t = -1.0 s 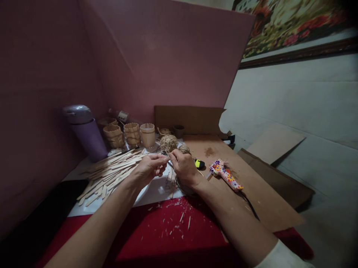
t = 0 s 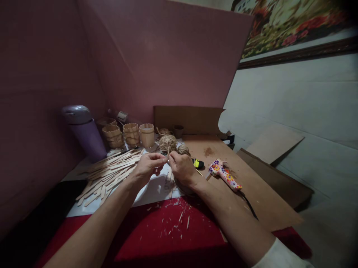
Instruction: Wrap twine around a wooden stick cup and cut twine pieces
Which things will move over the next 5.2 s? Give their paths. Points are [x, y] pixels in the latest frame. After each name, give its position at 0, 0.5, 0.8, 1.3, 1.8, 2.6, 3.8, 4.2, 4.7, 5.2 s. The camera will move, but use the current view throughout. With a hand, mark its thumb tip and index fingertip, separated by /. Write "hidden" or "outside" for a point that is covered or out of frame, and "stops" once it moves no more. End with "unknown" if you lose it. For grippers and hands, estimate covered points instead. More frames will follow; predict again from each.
left hand: [169, 159]/[165, 162] [169, 160]/[164, 163] [170, 164]/[166, 167] [166, 158]/[162, 160] [162, 157]/[165, 156] [161, 160]/[161, 158] [166, 157]/[163, 161] [169, 160]/[166, 163] stops
right hand: [169, 156]/[170, 160] [173, 155]/[166, 151] [169, 157]/[170, 160] [169, 163]/[165, 162] [171, 160]/[166, 157] [170, 164]/[162, 158] [166, 160]/[167, 161] [170, 157]/[169, 158] stops

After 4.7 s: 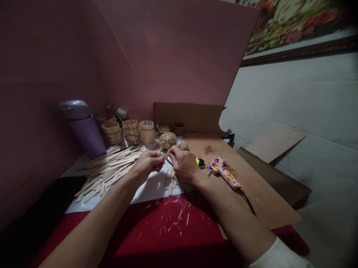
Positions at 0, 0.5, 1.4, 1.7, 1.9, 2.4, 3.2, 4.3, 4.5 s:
left hand: [169, 157]/[167, 160] [169, 156]/[164, 161] [170, 159]/[162, 164] [167, 157]/[160, 161] [166, 157]/[161, 160] [165, 157]/[163, 158] [159, 149]/[152, 152] [168, 156]/[165, 158] [168, 157]/[165, 159]
right hand: [169, 154]/[169, 154] [169, 154]/[168, 155] [168, 158]/[166, 159] [170, 160]/[167, 161] [172, 161]/[165, 158] [172, 161]/[161, 155] [184, 143]/[180, 138] [170, 151]/[171, 155] [169, 152]/[170, 156]

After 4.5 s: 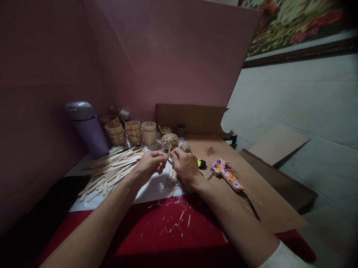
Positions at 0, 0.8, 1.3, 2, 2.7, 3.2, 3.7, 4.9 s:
right hand: [171, 153]/[172, 156] [171, 152]/[172, 156] [171, 153]/[173, 156] [170, 154]/[172, 156] [183, 142]/[177, 139] [170, 154]/[170, 156] [175, 160]/[165, 154] [170, 152]/[171, 158]

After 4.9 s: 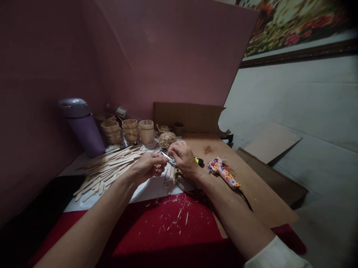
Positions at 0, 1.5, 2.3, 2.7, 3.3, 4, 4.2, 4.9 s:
left hand: [170, 160]/[164, 163] [163, 152]/[159, 155] [169, 156]/[166, 159] [162, 150]/[154, 155] [165, 152]/[161, 155] [166, 153]/[164, 155] [170, 153]/[167, 157] [168, 151]/[170, 156]
right hand: [168, 151]/[169, 156] [162, 160]/[164, 161] [169, 151]/[170, 156] [178, 145]/[177, 148] [163, 152]/[165, 151] [167, 150]/[164, 150] [167, 146]/[168, 149] [170, 145]/[173, 149]

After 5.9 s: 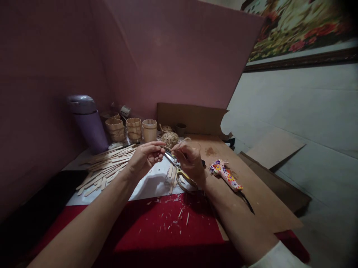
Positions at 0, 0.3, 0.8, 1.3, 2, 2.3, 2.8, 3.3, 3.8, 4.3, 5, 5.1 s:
jute twine strand: [168, 148] [167, 148] [169, 146] [172, 153] stops
left hand: [163, 149]/[165, 144] [163, 146]/[165, 142] [161, 143]/[164, 138] [175, 157]/[173, 157] [176, 154]/[172, 160] [174, 154]/[170, 161] [174, 156]/[173, 157] [175, 154]/[170, 158] [176, 155]/[172, 159] [171, 153]/[169, 158] [170, 158]/[171, 161] [171, 158]/[171, 161]
right hand: [174, 150]/[172, 156] [170, 158]/[166, 161] [174, 153]/[172, 156] [172, 148]/[175, 151] [171, 148]/[174, 152] [175, 144]/[174, 152] [172, 147]/[175, 152] [173, 147]/[175, 152] [172, 147]/[173, 153] [172, 147]/[172, 153] [170, 154]/[167, 153] [170, 153]/[168, 154]

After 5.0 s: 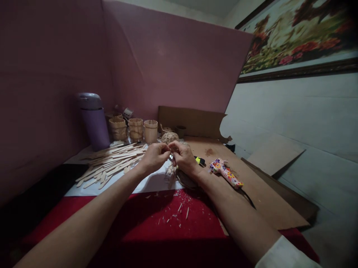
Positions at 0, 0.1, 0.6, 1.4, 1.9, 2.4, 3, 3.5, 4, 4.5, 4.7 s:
right hand: [170, 149]/[167, 149] [170, 149]/[168, 150] [172, 151]/[167, 148] [173, 149]/[170, 149] [174, 148]/[170, 148] [172, 148]/[169, 148] [175, 148]/[172, 149] [175, 151]/[174, 155] [172, 146]/[168, 149] [169, 145]/[173, 149] [170, 143]/[173, 148]

